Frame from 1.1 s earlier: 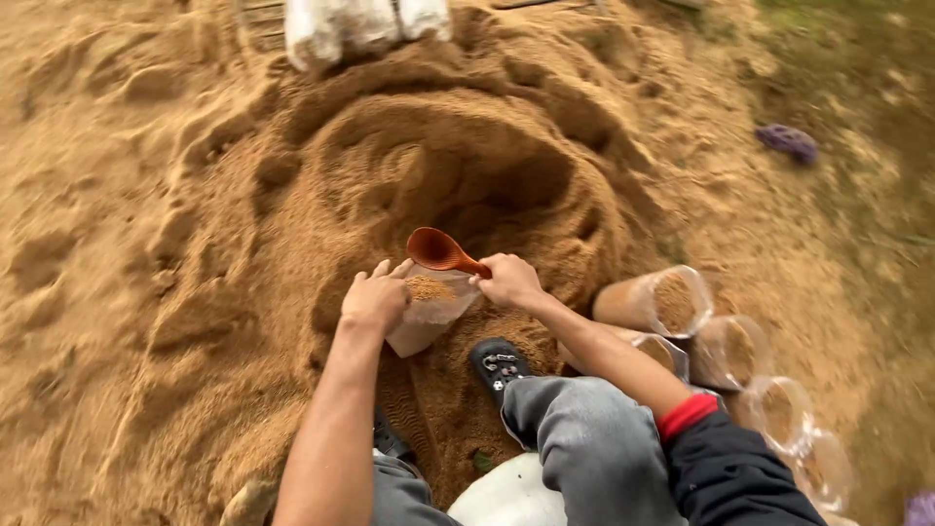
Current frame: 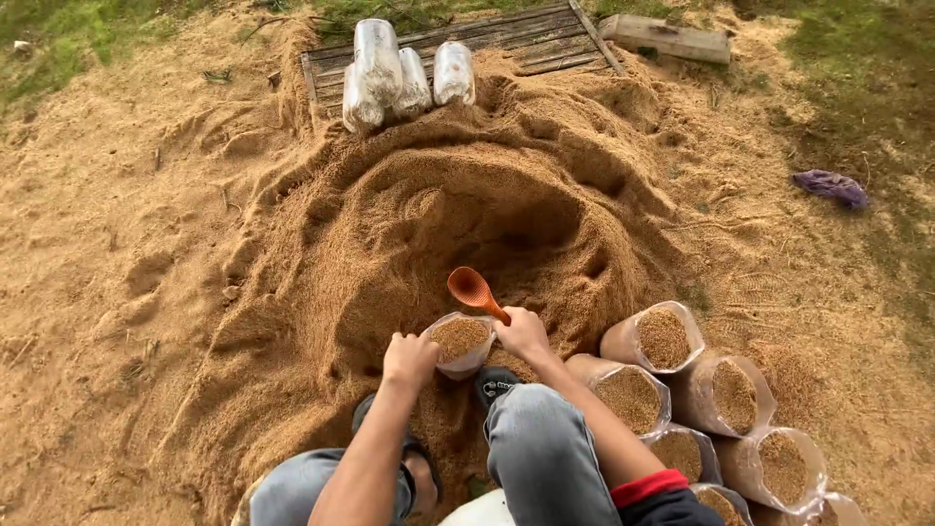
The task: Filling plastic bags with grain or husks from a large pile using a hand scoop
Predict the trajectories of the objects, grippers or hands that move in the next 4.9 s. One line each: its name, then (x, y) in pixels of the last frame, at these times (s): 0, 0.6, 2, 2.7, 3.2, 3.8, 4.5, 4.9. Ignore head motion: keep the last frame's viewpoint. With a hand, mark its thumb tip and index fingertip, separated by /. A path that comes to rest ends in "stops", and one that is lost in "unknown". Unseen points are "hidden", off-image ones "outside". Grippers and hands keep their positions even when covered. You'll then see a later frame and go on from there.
orange plastic scoop: (473, 291) (484, 276) (588, 204) (522, 209) (478, 213) (479, 190) (479, 161) (470, 193)
clear plastic bag partly filled with husks: (459, 345) (461, 343) (482, 384) stops
left hand: (429, 356)/(427, 360) (430, 304)/(424, 292) (383, 238)/(366, 243) (377, 203)/(370, 201) (415, 235)/(418, 246) (387, 201)/(388, 200) (387, 206)/(388, 213) (388, 185)/(391, 189)
right hand: (493, 323)/(497, 332) (490, 308)/(494, 325) (589, 237)/(588, 232) (551, 210)/(550, 199) (514, 218)/(499, 213) (505, 207)/(495, 201) (501, 179)/(492, 174) (470, 186)/(455, 180)

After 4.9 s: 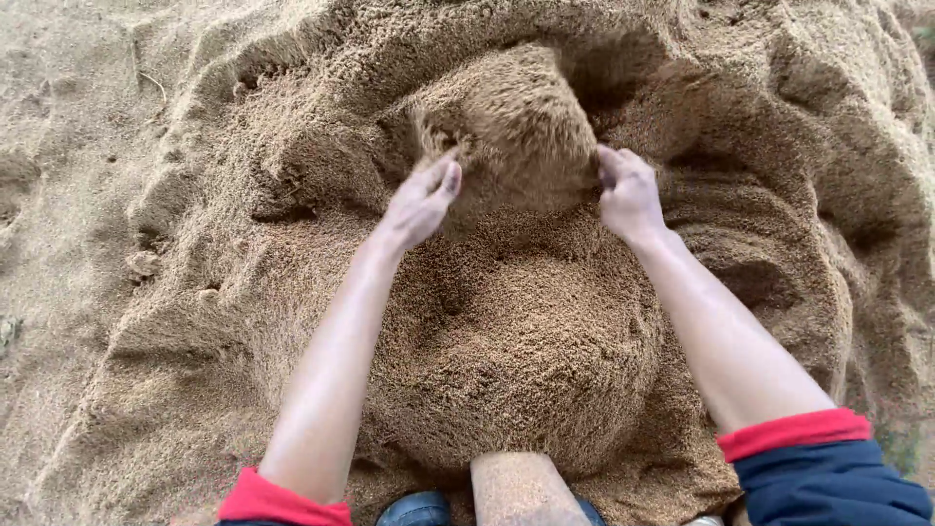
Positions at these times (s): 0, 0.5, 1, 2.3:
orange plastic scoop: (607, 192) (559, 255) hidden (632, 240)
left hand: (459, 161)/(457, 151) (453, 318)/(462, 309) (417, 218)/(427, 200) (393, 339)/(359, 293)
right hand: (614, 179)/(585, 155) (631, 255)/(599, 253) (632, 235)/(617, 221) (670, 322)/(659, 282)

